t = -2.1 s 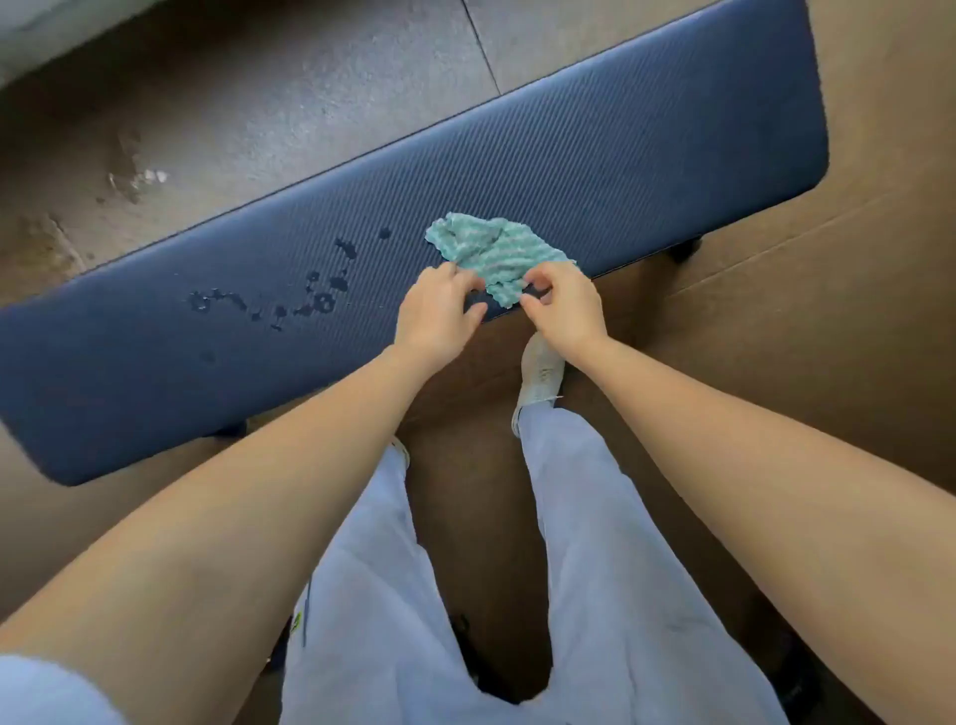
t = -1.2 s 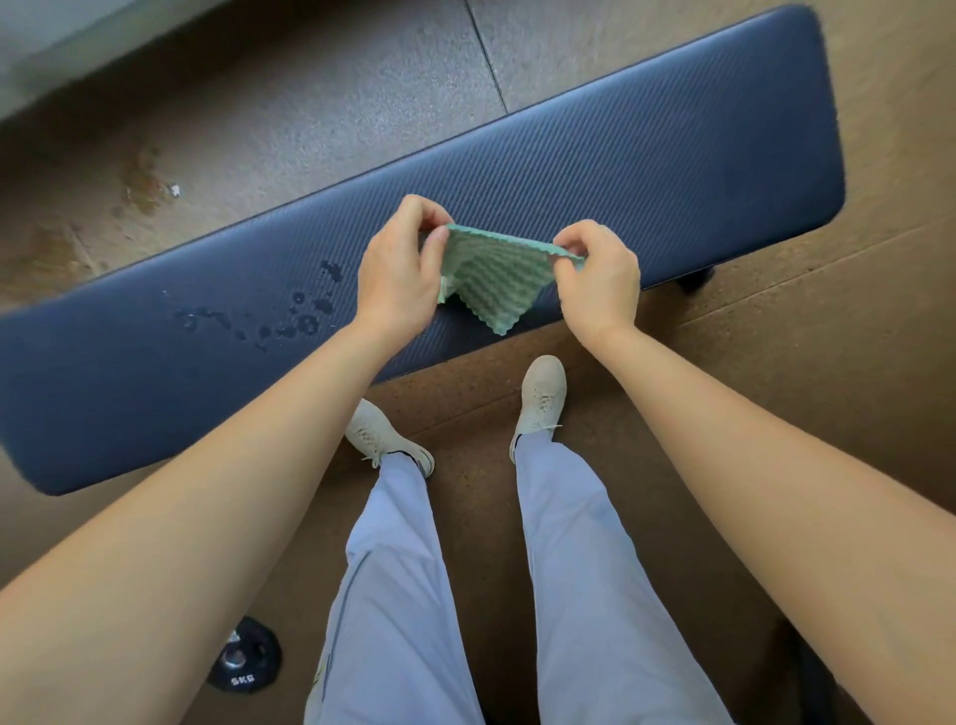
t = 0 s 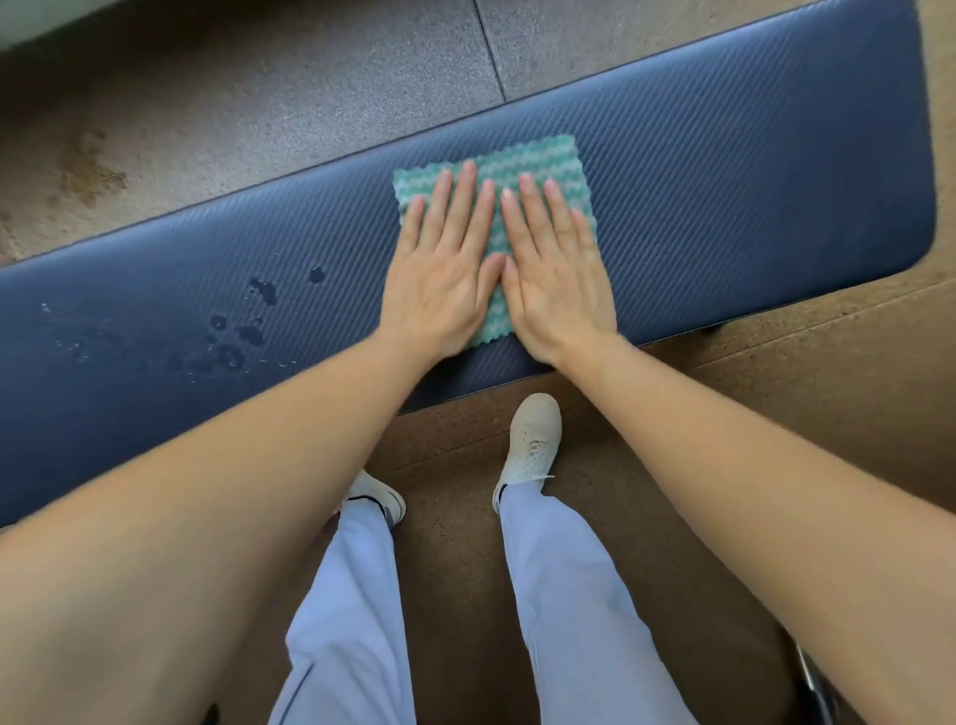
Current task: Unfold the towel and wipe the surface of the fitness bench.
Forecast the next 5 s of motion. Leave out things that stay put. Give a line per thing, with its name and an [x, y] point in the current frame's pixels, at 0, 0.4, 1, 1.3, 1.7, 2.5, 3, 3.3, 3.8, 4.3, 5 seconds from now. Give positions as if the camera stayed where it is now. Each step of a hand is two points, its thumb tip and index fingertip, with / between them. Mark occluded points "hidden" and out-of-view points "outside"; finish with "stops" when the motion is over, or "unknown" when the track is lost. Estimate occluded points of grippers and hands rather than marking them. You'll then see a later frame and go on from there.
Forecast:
green and white striped towel: [494, 232] [549, 157] [647, 254] [757, 72] [790, 116] [879, 87] [742, 129] [554, 313] [415, 253] [390, 317] [245, 328]
left hand: [496, 253]/[480, 187] [545, 183]/[533, 110] [627, 299]/[629, 232] [742, 88]/[752, 14] [772, 148]/[773, 71] [869, 111]/[867, 34] [726, 163]/[703, 90] [553, 369]/[513, 311] [404, 260]/[348, 209] [392, 354]/[334, 314] [246, 343]/[174, 318]
right hand: [510, 256]/[520, 190] [563, 191]/[579, 119] [649, 289]/[681, 233] [760, 84]/[808, 16] [785, 147]/[837, 82] [880, 101]/[929, 30] [737, 134]/[750, 57] [566, 356]/[543, 290] [415, 251]/[390, 189] [398, 334]/[366, 277] [246, 323]/[204, 279]

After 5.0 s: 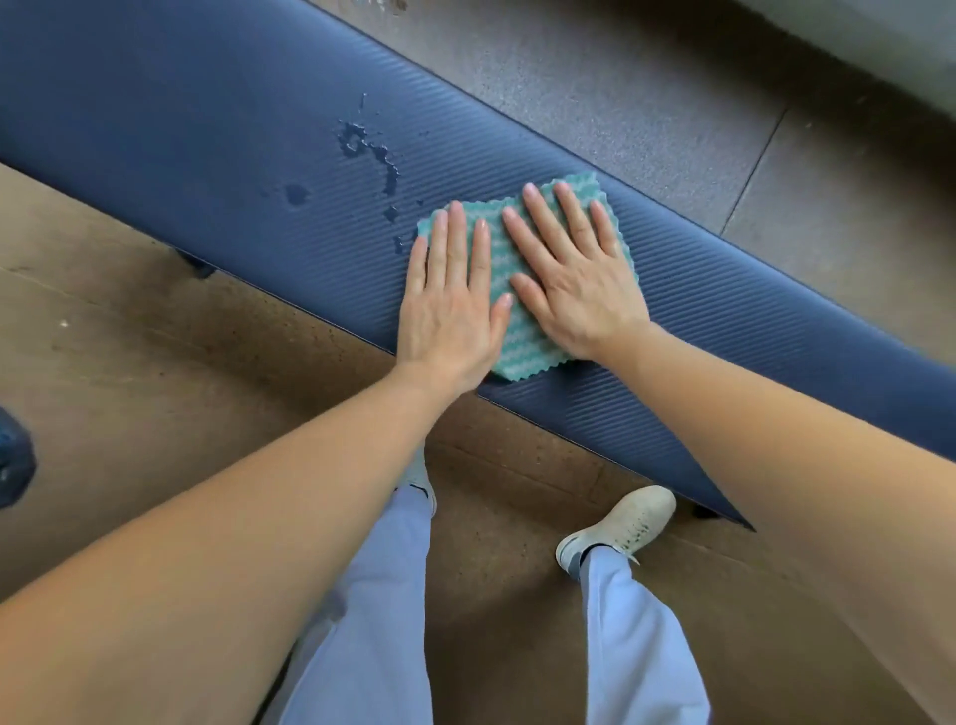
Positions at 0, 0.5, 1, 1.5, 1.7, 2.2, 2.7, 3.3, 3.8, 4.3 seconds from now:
green and white striped towel: [517, 278] [502, 246] [416, 344] [341, 145] [330, 129] [339, 235] [267, 60] [185, 185] outside [30, 72]
left hand: [504, 287]/[470, 218] [484, 271]/[456, 198] [403, 369]/[358, 305] [330, 149]/[277, 64] [324, 142]/[276, 54] [329, 281]/[311, 200] [270, 79]/outside [180, 233]/[147, 156] outside outside
right hand: [519, 274]/[517, 212] [498, 252]/[510, 189] [437, 385]/[431, 326] [351, 159]/[356, 89] [342, 148]/[353, 72] [365, 295]/[360, 231] [293, 91]/[294, 7] [204, 250]/[205, 177] outside [17, 127]/[4, 43]

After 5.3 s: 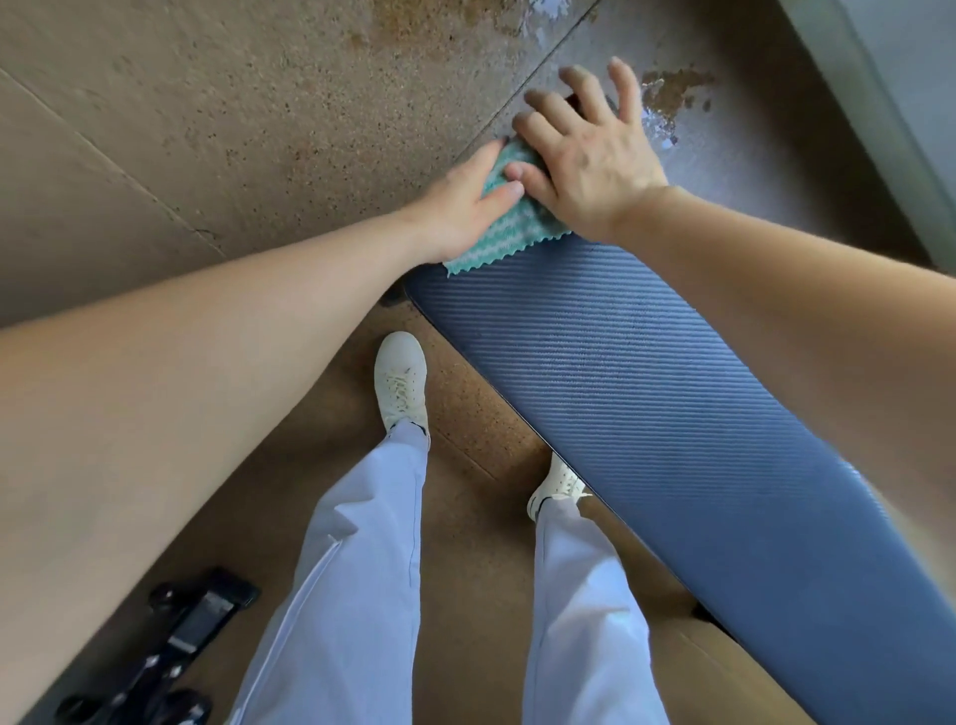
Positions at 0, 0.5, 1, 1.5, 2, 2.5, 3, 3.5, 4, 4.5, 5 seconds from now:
green and white striped towel: [511, 209] [430, 290] [443, 314] [482, 348] [530, 380] [524, 375] [601, 471] [678, 564] [756, 648] [764, 645] [800, 696]
left hand: [515, 183]/[503, 135] [412, 282]/[405, 285] [465, 397]/[457, 383] [523, 367]/[503, 359] [570, 392]/[524, 392] [530, 359]/[496, 370] [630, 466]/[595, 472] [715, 567]/[670, 577] [774, 640]/[789, 618] [790, 649]/[779, 627] [850, 711]/[834, 684]
right hand: [514, 166]/[537, 123] [428, 274]/[444, 224] [471, 367]/[441, 297] [535, 422]/[539, 365] [570, 501]/[569, 493] [554, 371]/[507, 367] [619, 493]/[606, 481] [691, 596]/[673, 575] [771, 641]/[751, 632] [790, 646]/[751, 606] [821, 696]/[787, 666]

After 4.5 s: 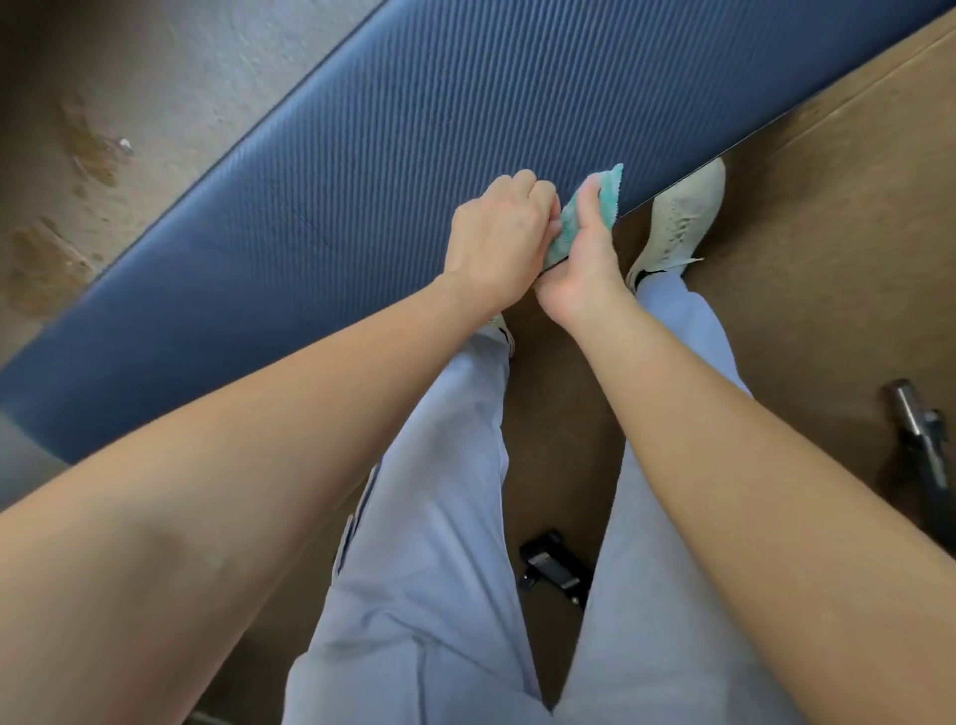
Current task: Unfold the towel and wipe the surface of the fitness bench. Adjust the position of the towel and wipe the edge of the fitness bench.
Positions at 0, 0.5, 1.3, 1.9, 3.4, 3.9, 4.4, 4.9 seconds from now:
green and white striped towel: [571, 221] [725, 136] [937, 82] [885, 160] outside outside outside outside
left hand: [556, 206]/[543, 200] [746, 74]/[715, 76] outside [846, 135]/[830, 124] outside outside outside outside
right hand: [589, 177]/[547, 201] [752, 86]/[712, 116] outside/[954, 54] [934, 141]/outside outside outside outside outside

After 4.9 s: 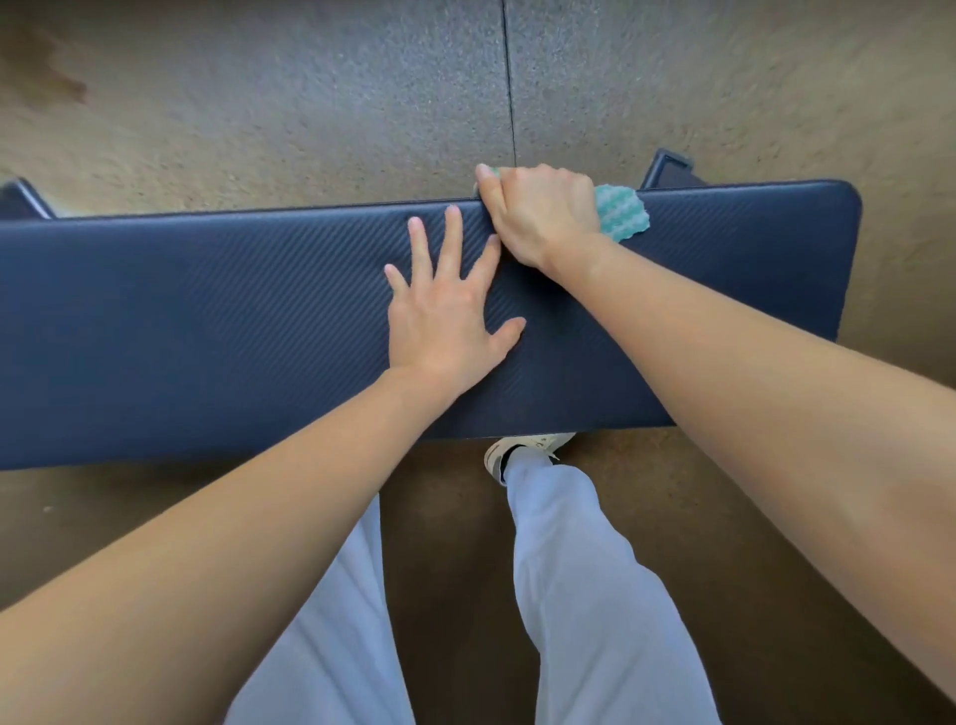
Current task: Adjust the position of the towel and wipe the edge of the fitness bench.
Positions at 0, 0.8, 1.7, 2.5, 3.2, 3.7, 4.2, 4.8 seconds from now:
green and white striped towel: [597, 209] [300, 207] [151, 228] outside outside outside outside outside
left hand: [519, 315]/[487, 232] [180, 306]/[25, 229] [37, 392]/[47, 343] outside outside outside outside outside
right hand: [482, 165]/[503, 190] [232, 214]/[278, 176] [42, 198]/[111, 227] outside outside outside outside outside

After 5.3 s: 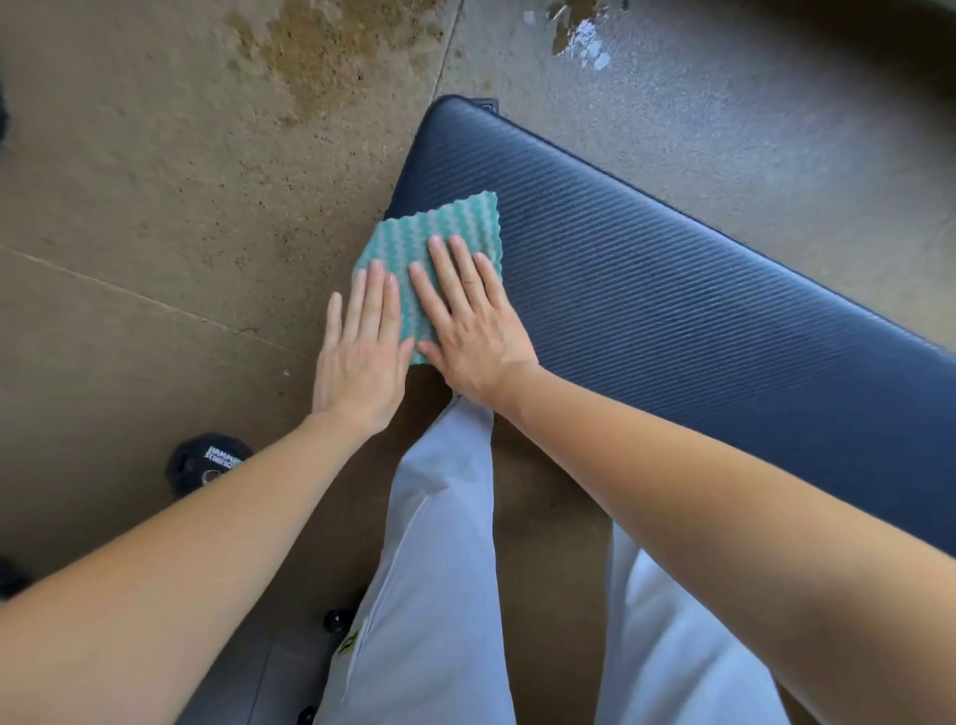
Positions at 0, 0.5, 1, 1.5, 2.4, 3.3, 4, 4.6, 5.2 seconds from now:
green and white striped towel: [426, 272] [585, 220] [775, 365] [590, 290] [558, 342] [914, 500] outside [889, 379] outside
left hand: [407, 336]/[381, 271] [588, 259]/[571, 176] [770, 415]/[805, 359] [554, 331]/[562, 266] [542, 391]/[555, 329] [906, 553]/[932, 501] [935, 522]/outside [834, 411]/[865, 352] outside
right hand: [416, 336]/[423, 260] [599, 270]/[622, 205] [780, 430]/[820, 380] [566, 329]/[592, 271] [554, 394]/[579, 346] [904, 547]/[943, 515] [942, 514]/outside [851, 415]/[879, 362] outside

